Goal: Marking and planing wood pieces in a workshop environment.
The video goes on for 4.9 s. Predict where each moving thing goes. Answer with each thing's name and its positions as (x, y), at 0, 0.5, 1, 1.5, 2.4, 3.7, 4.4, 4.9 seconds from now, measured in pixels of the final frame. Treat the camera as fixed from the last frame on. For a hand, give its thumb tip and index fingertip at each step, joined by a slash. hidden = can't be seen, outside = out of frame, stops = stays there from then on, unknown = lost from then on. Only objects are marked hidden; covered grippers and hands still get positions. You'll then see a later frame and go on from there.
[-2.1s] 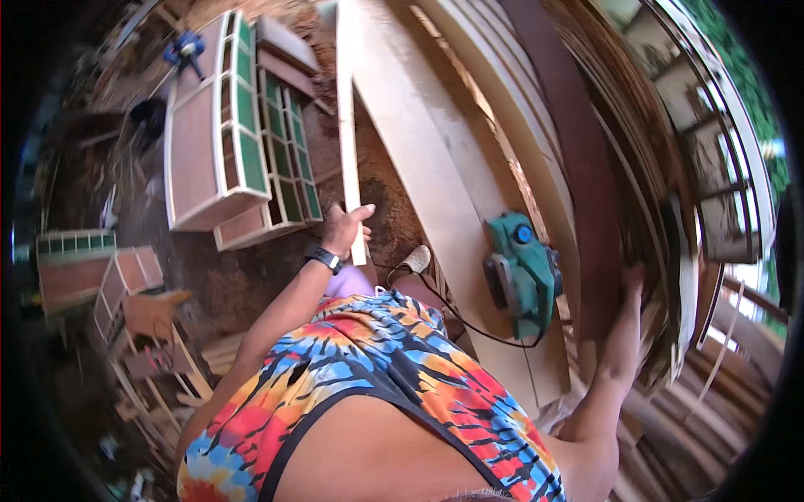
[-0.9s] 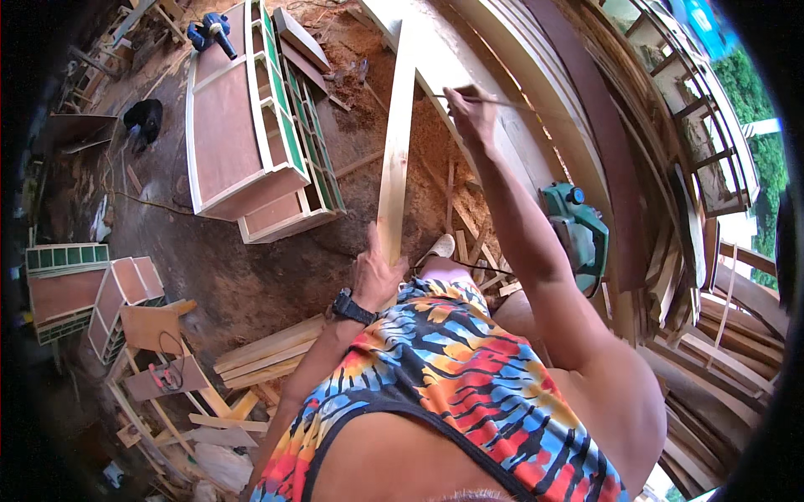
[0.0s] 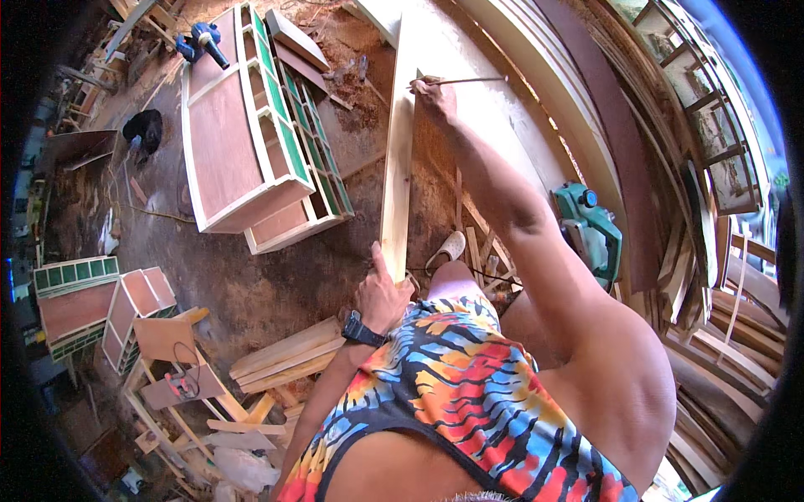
pale wooden plank: (401, 141) (398, 157) (388, 169) (389, 171) (388, 174) (436, 224) (447, 182) (474, 181)
long brown pencil: (462, 80) (467, 160) (500, 133) (469, 80) (471, 192) hidden hidden hidden
left hand: (405, 281)/(372, 242) (405, 282)/(373, 240) (386, 271)/(383, 239) (386, 276)/(383, 246) (383, 270)/(386, 242) (433, 350)/(467, 320) (455, 318)/(482, 305) (486, 322)/(487, 306)
right hand: (416, 83)/(414, 84) (413, 157)/(410, 158) (435, 117)/(430, 116) (407, 80)/(410, 83) (405, 222)/(402, 221) (455, 115)/(427, 115) (659, 240)/(660, 238) (646, 201)/(652, 200)

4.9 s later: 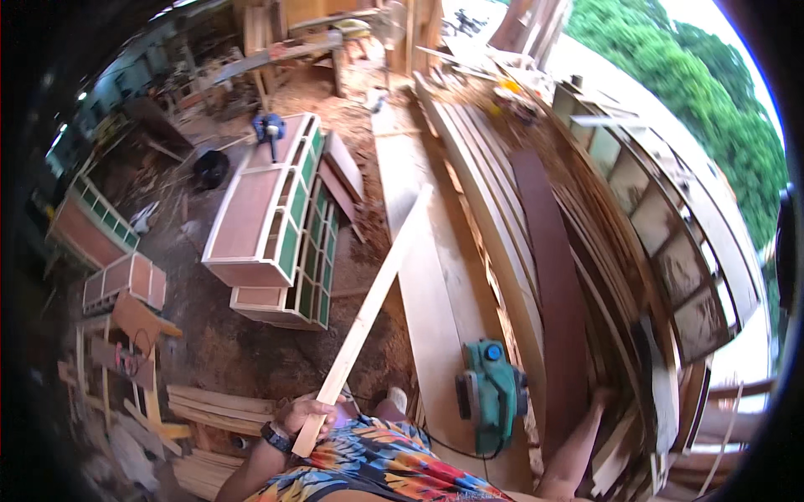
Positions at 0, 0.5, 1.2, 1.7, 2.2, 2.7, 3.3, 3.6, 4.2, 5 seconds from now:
pale wooden plank: (371, 307) (327, 322) (205, 435) (207, 453) (220, 435) (244, 434) stops
pale wooden plank: hidden hidden (245, 467) (245, 467) (245, 467) (245, 467) (280, 468) (273, 467) (219, 470) (202, 362)
left hand: (327, 409)/(342, 404) (332, 418)/(322, 400) (259, 461)/(266, 460) (241, 455)/(245, 459) (259, 438)/(260, 449) (278, 445)/(280, 447) (306, 462)/(310, 468) (304, 461)/(308, 468) (240, 479)/(245, 471) (270, 437)/(267, 421)
right hand: (600, 371)/(609, 370) (552, 339)/(561, 330) (365, 328)/(370, 319) (256, 378)/(256, 372) (251, 403)/(253, 398) (264, 411)/(267, 408) (271, 408)/(275, 405) (277, 406)/(281, 403) (300, 411)/(306, 409) (402, 397)/(402, 388)

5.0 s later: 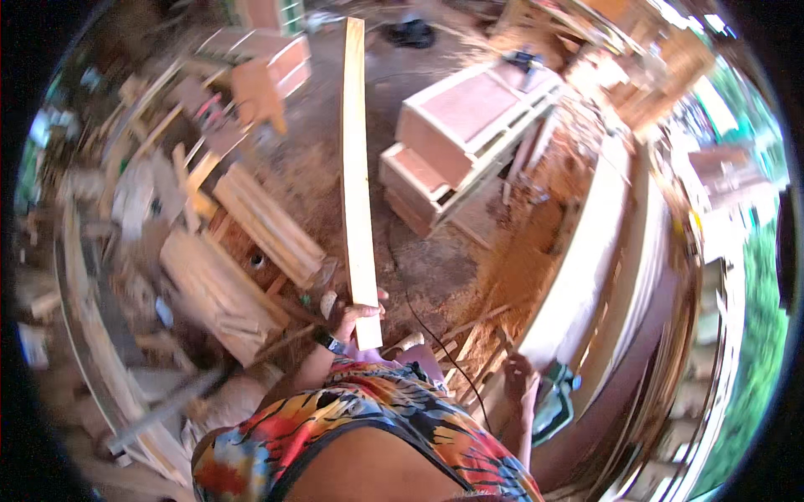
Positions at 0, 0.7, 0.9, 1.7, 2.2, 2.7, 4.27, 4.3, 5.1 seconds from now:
pale wooden plank: (356, 182) (573, 279) (593, 274) (671, 248) (676, 250) (665, 245) (673, 238) (673, 239) (684, 253)
left hand: (375, 309)/(380, 290) (555, 321)/(540, 296) (579, 294)/(573, 290) (662, 237)/(664, 240) (664, 239)/(664, 242) (651, 240)/(652, 251) (660, 229)/(665, 241) (660, 230)/(665, 241) (670, 239)/(672, 253)
right hand: (507, 363)/(511, 356) (560, 403)/(583, 407) (555, 401)/(575, 404) stops

